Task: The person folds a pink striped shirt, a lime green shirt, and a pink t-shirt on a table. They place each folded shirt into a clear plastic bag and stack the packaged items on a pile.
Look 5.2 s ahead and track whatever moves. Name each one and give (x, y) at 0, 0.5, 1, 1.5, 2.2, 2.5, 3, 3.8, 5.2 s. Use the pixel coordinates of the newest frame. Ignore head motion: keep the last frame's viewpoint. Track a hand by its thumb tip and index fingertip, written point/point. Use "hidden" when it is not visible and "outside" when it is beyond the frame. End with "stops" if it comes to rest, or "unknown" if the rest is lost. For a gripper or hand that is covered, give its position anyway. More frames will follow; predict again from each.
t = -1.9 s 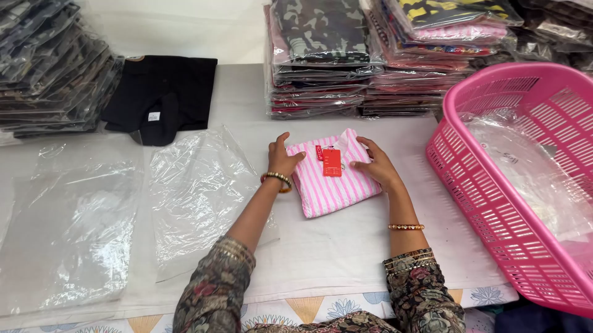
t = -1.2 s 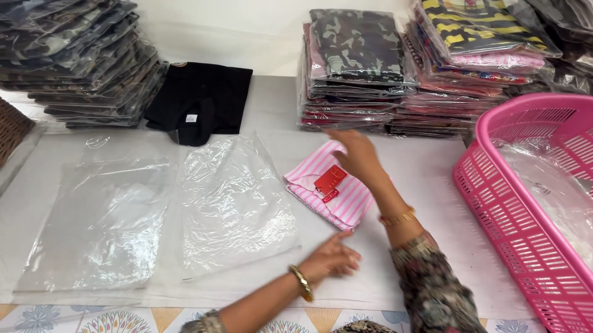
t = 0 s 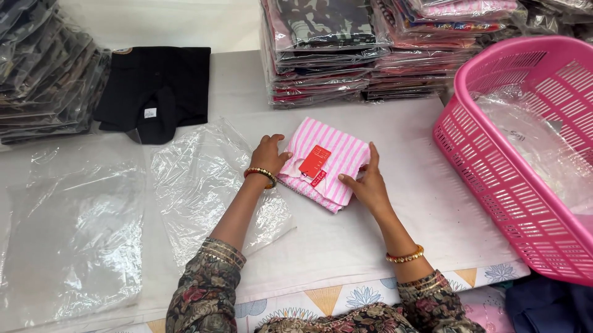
pink striped shirt: (323, 164) (341, 169) (341, 173) (344, 156) (333, 159) (336, 156) (340, 151) (331, 143) (266, 177)
clear plastic bag: (213, 194) (213, 194) (213, 194) (213, 194) (213, 194) (209, 188) (217, 191) (185, 184) (238, 198)
left hand: (290, 155)/(281, 137) (311, 181)/(301, 155) (314, 192)/(301, 153) (344, 179)/(341, 154) (260, 250)/(264, 209) (263, 215)/(257, 215) (282, 232)/(273, 197) (246, 190)/(249, 185) (326, 236)/(332, 224)
right hand: (340, 176)/(374, 144) (369, 167)/(389, 132) (361, 174)/(381, 140) (338, 201)/(341, 157) (348, 186)/(339, 159) (351, 181)/(345, 152) (353, 177)/(348, 148) (347, 176)/(342, 150) (319, 182)/(304, 180)

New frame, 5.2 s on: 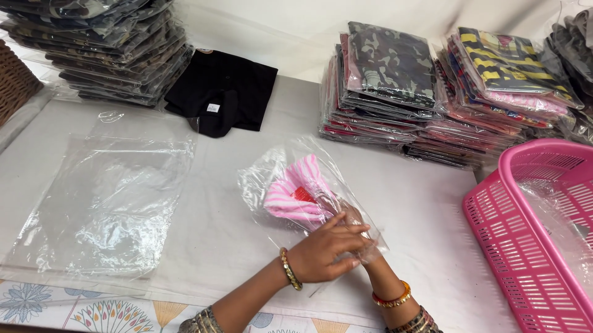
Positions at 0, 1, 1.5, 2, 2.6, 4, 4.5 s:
pink striped shirt: (298, 194) (314, 203) (315, 206) (316, 208) (330, 214) (323, 211) (313, 199)
clear plastic bag: (304, 199) (316, 205) (318, 210) (318, 217) (322, 225) (320, 221) (316, 219)
left hand: (355, 262)/(362, 253) (269, 157)/(259, 150) (261, 159)/(263, 150) (289, 148)/(293, 143) (328, 151)/(312, 149) (284, 175)/(288, 155) (261, 194)/(250, 163)
right hand: (347, 212)/(332, 207) (331, 232)/(315, 205) (295, 226)/(305, 186) (293, 223)/(300, 184) (295, 228)/(303, 190) (295, 227)/(302, 188) (291, 213)/(297, 176)

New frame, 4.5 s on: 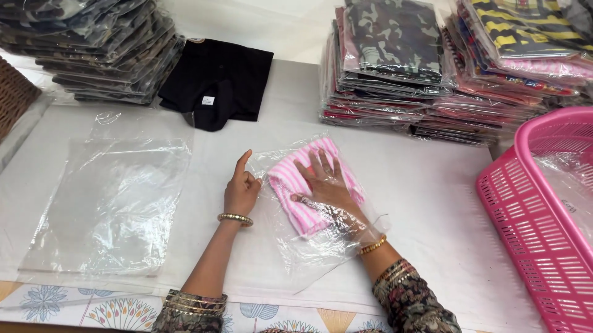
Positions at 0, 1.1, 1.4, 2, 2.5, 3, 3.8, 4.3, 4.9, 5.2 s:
clear plastic bag: (317, 205) (318, 204) (316, 203) (324, 206) (316, 218) (316, 218) (320, 214) (321, 211) (322, 200) (321, 201)
left hand: (260, 182)/(247, 151) (264, 184)/(252, 151) (260, 183)/(250, 151) (288, 206)/(284, 170) (310, 178)/(313, 154) (323, 195)/(321, 168) (356, 258)/(369, 239) (363, 238)/(372, 226) (364, 254)/(397, 240) (370, 260)/(391, 246)
right hand: (292, 200)/(296, 162) (280, 191)/(291, 155) (275, 188)/(288, 153) (339, 247)/(339, 211) (369, 216)/(365, 195) (323, 199)/(325, 167) (417, 260)/(415, 249) (375, 266)/(367, 256) (349, 248)/(352, 230) (345, 252)/(345, 231)

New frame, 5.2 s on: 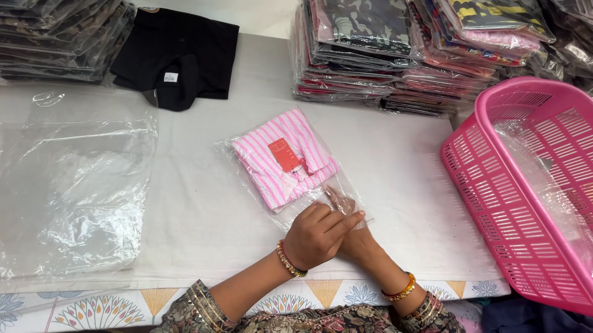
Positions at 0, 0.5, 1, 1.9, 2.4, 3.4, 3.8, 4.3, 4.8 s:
pink striped shirt: (284, 158) (284, 158) (279, 157) (279, 160) (277, 158) (275, 159) (272, 157) (279, 158) (279, 158)
clear plastic bag: (292, 173) (293, 174) (290, 174) (290, 176) (289, 176) (289, 176) (290, 179) (296, 190) (294, 188)
left hand: (343, 226)/(362, 210) (342, 230)/(359, 218) (341, 236)/(359, 225) (341, 236)/(356, 230) (340, 235)/(357, 229) (340, 236)/(356, 230) (340, 236)/(356, 230) (344, 240)/(345, 210) (280, 228)/(281, 206)
right hand: (318, 223)/(317, 202) (322, 217)/(319, 193) (303, 192)/(311, 164) (299, 174)/(303, 146) (280, 195)/(278, 154) (271, 193)/(271, 150) (248, 196)/(248, 164) (339, 237)/(333, 206) (374, 184)/(372, 171)

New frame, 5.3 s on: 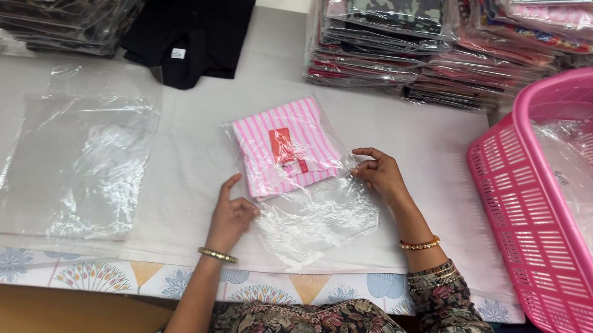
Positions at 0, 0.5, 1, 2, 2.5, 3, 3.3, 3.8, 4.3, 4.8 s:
pink striped shirt: (285, 148) (287, 148) (285, 152) (293, 177) (294, 177) (294, 176) (293, 176) (298, 176) (297, 172) (296, 166)
clear plastic bag: (300, 179) (295, 179) (290, 158) (291, 180) (292, 180) (292, 179) (292, 179) (297, 178) (297, 173) (297, 169)
left hand: (259, 210)/(241, 177) (247, 206)/(241, 177) (235, 191)/(240, 176) (301, 191)/(297, 152) (301, 195)/(298, 155) (303, 194)/(298, 154) (303, 193)/(297, 154) (274, 245)/(285, 200) (253, 211)/(273, 194) (239, 196)/(243, 168)
right hand: (354, 169)/(353, 154) (350, 187)/(345, 166) (350, 178)/(348, 162) (295, 204)/(304, 157) (295, 205)/(303, 160) (296, 205)/(302, 160) (296, 203)/(301, 159) (314, 245)/(303, 201) (335, 216)/(310, 192) (366, 202)/(369, 176)

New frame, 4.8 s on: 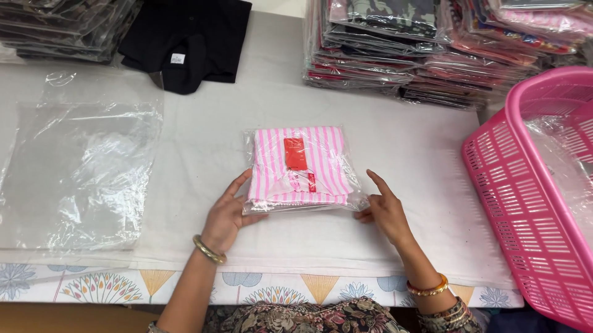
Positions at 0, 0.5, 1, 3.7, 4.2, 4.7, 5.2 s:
pink striped shirt: (298, 166) (303, 149) outside outside stops
clear plastic bag: (300, 169) (304, 152) outside outside stops
lime green shirt: hidden hidden hidden hidden hidden (55, 113) (271, 150)
left hand: (245, 198)/(246, 171) (262, 157)/(255, 127) outside unknown
right hand: (368, 198)/(369, 172) (351, 165)/(360, 132) outside (305, 168)/(299, 143) (298, 168)/(293, 146) (297, 170)/(290, 148) (316, 161)/(310, 153)

